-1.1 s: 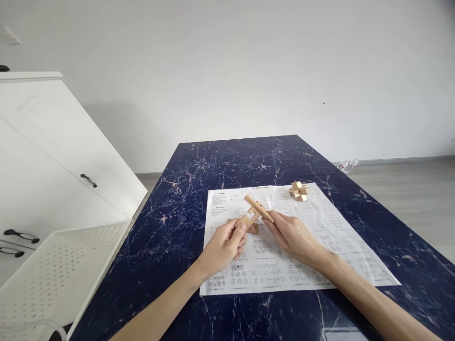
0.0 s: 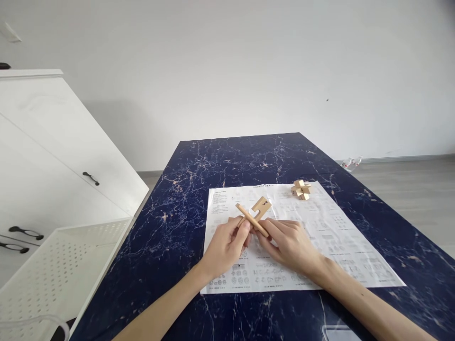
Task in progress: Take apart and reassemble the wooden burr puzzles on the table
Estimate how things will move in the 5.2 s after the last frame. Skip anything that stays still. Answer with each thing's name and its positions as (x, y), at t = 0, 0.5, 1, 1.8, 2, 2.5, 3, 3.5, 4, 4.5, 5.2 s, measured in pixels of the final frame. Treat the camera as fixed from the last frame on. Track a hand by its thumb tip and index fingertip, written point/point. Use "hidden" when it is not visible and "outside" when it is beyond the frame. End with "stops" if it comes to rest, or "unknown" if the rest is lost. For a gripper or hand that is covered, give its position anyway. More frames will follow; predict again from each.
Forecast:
flat notched wooden puzzle piece with a black mark: (257, 214) (259, 218) (244, 204) (236, 197) (251, 215) (269, 253) (271, 257) (272, 258) (272, 257) (249, 229) (252, 226)
flat slotted wooden puzzle piece: (252, 221) (253, 227) (241, 210) (231, 201) (242, 216) (255, 251) (259, 255) (258, 255) (259, 253) (266, 249) (261, 244)
flat notched wooden puzzle piece: hidden hidden (253, 226) (254, 241) (273, 222) (268, 233) (271, 237) (270, 238) (271, 238) (256, 238) (252, 233)
left hand: (250, 222)/(250, 242) (250, 231)/(247, 246) (240, 216)/(240, 232) (229, 204)/(226, 218) (239, 215)/(234, 229) (255, 241)/(248, 252) (255, 245)/(246, 255) (257, 244)/(249, 255) (259, 241)/(250, 253) (249, 221)/(256, 225) (250, 223)/(258, 222)
right hand: (262, 231)/(264, 241) (264, 232)/(267, 244) (256, 232)/(252, 219) (266, 221)/(262, 231) (280, 208)/(270, 214) (270, 214)/(258, 220) (268, 218)/(258, 223) (268, 221)/(258, 227) (268, 220)/(260, 227) (267, 219)/(262, 222) (262, 218)/(259, 223)

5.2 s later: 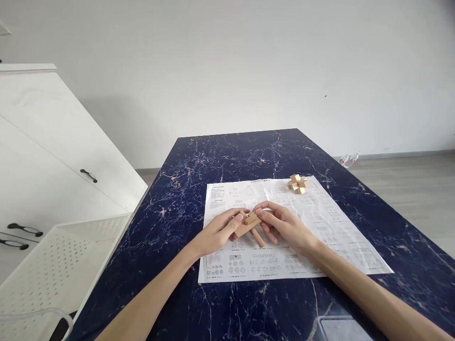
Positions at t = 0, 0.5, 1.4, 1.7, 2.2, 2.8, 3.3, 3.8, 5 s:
flat notched wooden puzzle piece with a black mark: (247, 219) (248, 220) (250, 234) (249, 232) (261, 244) (289, 216) (323, 206) (326, 210) (326, 210)
flat slotted wooden puzzle piece: (256, 235) (256, 236) (257, 248) (256, 247) (257, 235) (287, 215) (321, 205) stops
flat notched wooden puzzle piece: (247, 225) (247, 228) (247, 241) (246, 238) (252, 242) (283, 216) (321, 206) stops
left hand: (245, 216)/(254, 215) (244, 216)/(254, 211) (251, 225)/(248, 231) (250, 223)/(247, 228) (246, 219)/(242, 227) (245, 215)/(246, 219) (245, 219)/(247, 225) (244, 218)/(245, 225) (253, 240)/(254, 245)
right hand: (258, 211)/(255, 216) (258, 213)/(253, 215) (256, 225)/(253, 229) (254, 225)/(253, 229) (262, 230)/(257, 234) (293, 201)/(292, 209) (334, 199)/(338, 195) (256, 212)/(253, 214) (258, 213)/(255, 217)

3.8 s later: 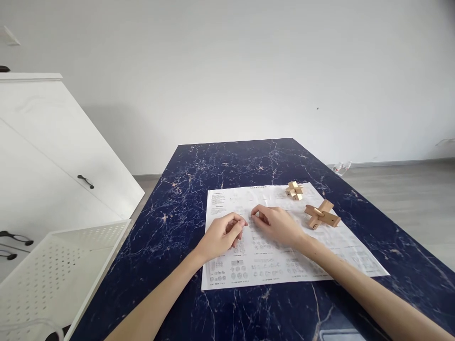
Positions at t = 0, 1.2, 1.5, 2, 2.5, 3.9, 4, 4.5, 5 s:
flat notched wooden puzzle piece with a black mark: (324, 217) (324, 217) (324, 217) (324, 217) (324, 217) (324, 217) (324, 217) (331, 215) (337, 216)
flat slotted wooden puzzle piece: (318, 213) (318, 213) (318, 213) (318, 213) (318, 213) (318, 213) (318, 213) (325, 209) (333, 212)
flat notched wooden puzzle piece: (320, 215) (320, 215) (320, 215) (320, 215) (320, 215) (320, 215) (320, 215) (328, 210) (339, 211)
left hand: (246, 223)/(247, 230) (255, 245)/(256, 251) stops
right hand: (257, 218)/(254, 219) (259, 218)/(257, 222) (259, 219)/(256, 222) (260, 219)/(257, 223) (259, 218)/(257, 221) (262, 213)/(259, 214) (267, 207)/(262, 205) (282, 197)/(282, 188) (288, 196)/(291, 179)

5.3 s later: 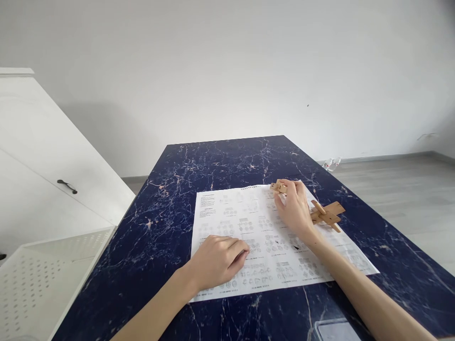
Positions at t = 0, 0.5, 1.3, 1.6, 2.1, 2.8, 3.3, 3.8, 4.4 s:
small pale six-piece wooden burr puzzle: (280, 189) (255, 200) (234, 227) (235, 227) (232, 229) (231, 233) (231, 240) stops
left hand: (244, 252)/(246, 256) (243, 245)/(245, 241) (248, 241)/(235, 213) (249, 242)/(237, 215) (246, 240)/(238, 228) (243, 239)/(232, 242) (240, 237)/(228, 248) (234, 228)/(226, 267) (232, 229)/(225, 269)
right hand: (278, 194)/(278, 182) (261, 197)/(262, 193) (243, 229)/(238, 219) (243, 230)/(241, 225) (241, 233)/(242, 233) (241, 242)/(249, 246) (239, 245)/(253, 251) (239, 249)/(249, 253) (239, 253)/(244, 255)

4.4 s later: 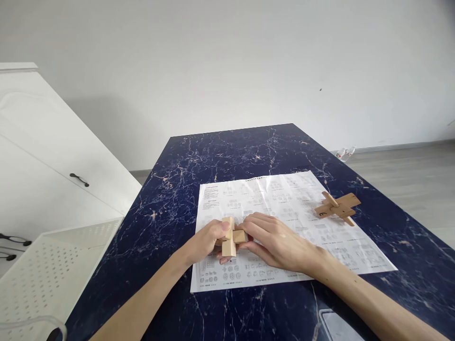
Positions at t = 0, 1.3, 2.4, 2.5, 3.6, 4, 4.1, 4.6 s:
small pale six-piece wooden burr puzzle: (231, 237) (234, 225) (242, 216) (245, 223) (244, 217) (243, 220) stops
left hand: (233, 222)/(226, 261) (248, 246)/(241, 211) (234, 226)/(240, 215) (233, 230)/(242, 222) (244, 232)/(235, 235) (242, 230)/(231, 241) (242, 230)/(231, 241) (254, 249)/(241, 203)
right hand: (241, 246)/(246, 247) (245, 230)/(256, 238) (245, 239)/(243, 201) (244, 243)/(239, 203) (247, 231)/(240, 216) (247, 236)/(242, 226) (247, 236)/(242, 226) (255, 207)/(246, 239)

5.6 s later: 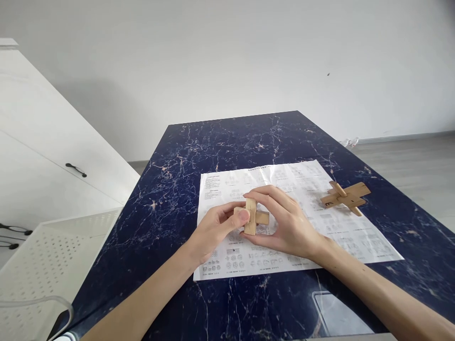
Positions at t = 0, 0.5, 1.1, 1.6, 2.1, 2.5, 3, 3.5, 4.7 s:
small pale six-piece wooden burr puzzle: (252, 217) (252, 217) (251, 223) (252, 219) (249, 227) (248, 228) (246, 225) (247, 225) (240, 240)
left hand: (251, 211)/(259, 208) (254, 215)/(259, 206) (252, 223)/(256, 207) (242, 216)/(251, 223) (243, 213)/(261, 222) (241, 219)/(255, 220) (258, 239)/(252, 216) (260, 239)/(252, 216) (259, 251)/(264, 225)
right hand: (244, 230)/(244, 200) (245, 228)/(246, 202) (245, 230)/(243, 204) (244, 246)/(243, 201) (240, 250)/(241, 210) (240, 249)/(239, 211) (246, 236)/(238, 208) (247, 235)/(239, 212) (232, 243)/(245, 255)

